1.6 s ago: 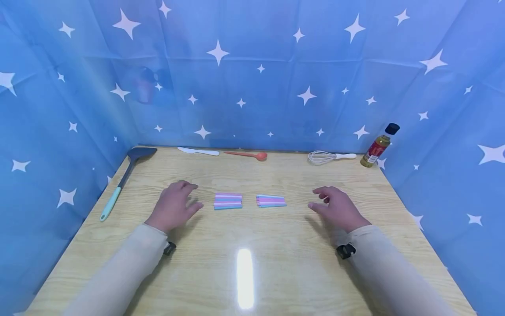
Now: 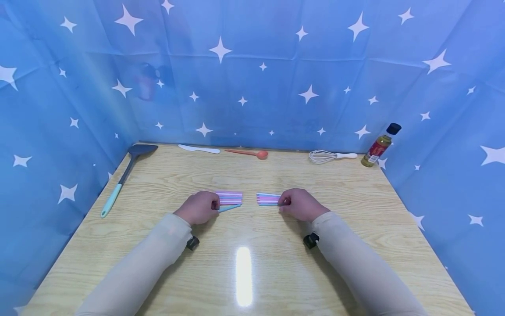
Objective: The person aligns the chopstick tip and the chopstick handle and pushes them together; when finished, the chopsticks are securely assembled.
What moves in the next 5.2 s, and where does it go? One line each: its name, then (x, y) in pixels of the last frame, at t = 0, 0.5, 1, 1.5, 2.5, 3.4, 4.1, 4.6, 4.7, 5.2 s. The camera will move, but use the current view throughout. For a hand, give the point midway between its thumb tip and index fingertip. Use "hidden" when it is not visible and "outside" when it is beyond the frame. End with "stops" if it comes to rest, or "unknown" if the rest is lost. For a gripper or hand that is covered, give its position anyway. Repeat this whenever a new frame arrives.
blue chopstick handle: (227, 209) (228, 203) (235, 192) (238, 191) (240, 194) (240, 193) (238, 193) (238, 192) (237, 192) (212, 179)
blue chopstick tip: (271, 205) (273, 209) (267, 201) (269, 193) (265, 193) (264, 193) (264, 193) (263, 193) (263, 193) (236, 175)
left hand: (223, 213) (225, 206) (230, 196) (234, 194) (234, 196) (234, 195) (232, 195) (232, 195) (231, 194) (205, 183)
right hand: (286, 210) (290, 212) (282, 205) (281, 194) stops

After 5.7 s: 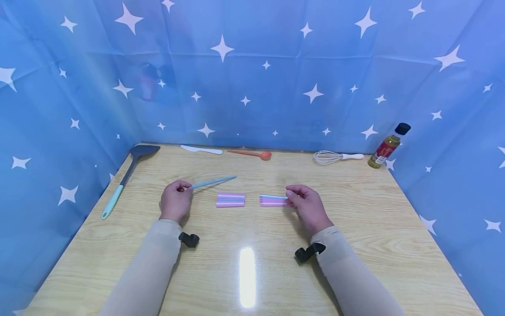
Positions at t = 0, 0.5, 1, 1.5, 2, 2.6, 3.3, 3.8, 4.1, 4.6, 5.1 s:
blue chopstick handle: (231, 199) (231, 199) (231, 199) (231, 199) (231, 200) (231, 200) (231, 201) (235, 199) (238, 197) stops
left hand: (197, 187) (203, 189) (223, 197) (224, 200) (225, 201) (225, 202) (224, 202) (228, 199) (231, 198) stops
right hand: (293, 191) (296, 194) (294, 199) (291, 201) (293, 202) (295, 203) (295, 204) (294, 203) (293, 200) (292, 193) (292, 193)

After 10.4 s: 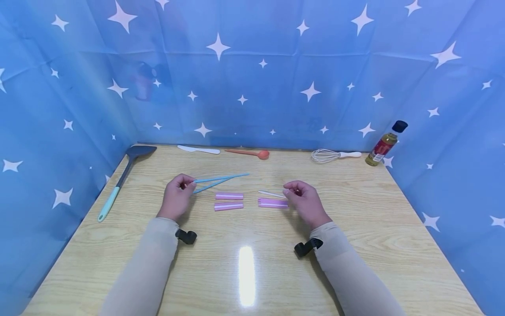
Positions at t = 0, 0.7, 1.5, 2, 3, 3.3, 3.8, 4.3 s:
blue chopstick handle: (207, 180) (196, 185) (199, 188) stops
blue chopstick tip: (235, 176) (221, 179) stops
left hand: (201, 182) (190, 187) (210, 191) (223, 207) stops
right hand: (291, 189) (290, 190) (290, 200) (288, 207) stops

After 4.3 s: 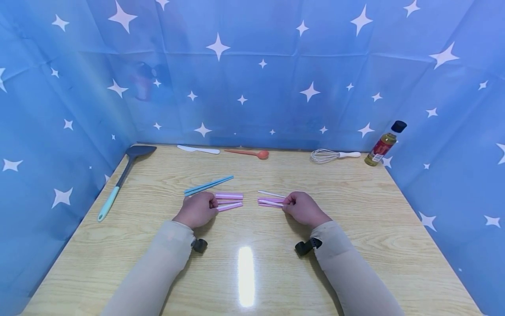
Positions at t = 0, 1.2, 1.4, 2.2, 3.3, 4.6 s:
white chopstick handle: (228, 205) (235, 202) (235, 202) (236, 203) (234, 195) (195, 183)
white chopstick tip: (271, 203) (264, 201) (264, 201) (264, 203) (262, 195) (218, 178)
left hand: (222, 210) (230, 204) (230, 205) (230, 205) (232, 195) (191, 185)
right hand: (291, 207) (284, 205) (283, 205) (284, 205) (283, 197) (292, 194)

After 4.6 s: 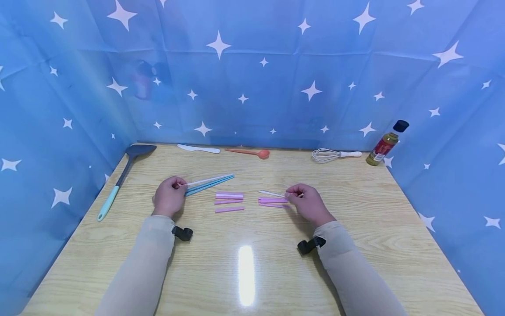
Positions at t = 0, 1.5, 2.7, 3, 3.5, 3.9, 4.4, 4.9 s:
white chopstick handle: (230, 195) (230, 195) (229, 197) (233, 194) (240, 195) (240, 195) (240, 191) (239, 189)
left hand: (192, 184) (226, 197) (224, 199) (229, 196) (234, 196) (235, 196) (235, 192) (234, 190)
right hand: (293, 194) (288, 198) (290, 202) (287, 198) (284, 199) (284, 199) (285, 192) (285, 192)

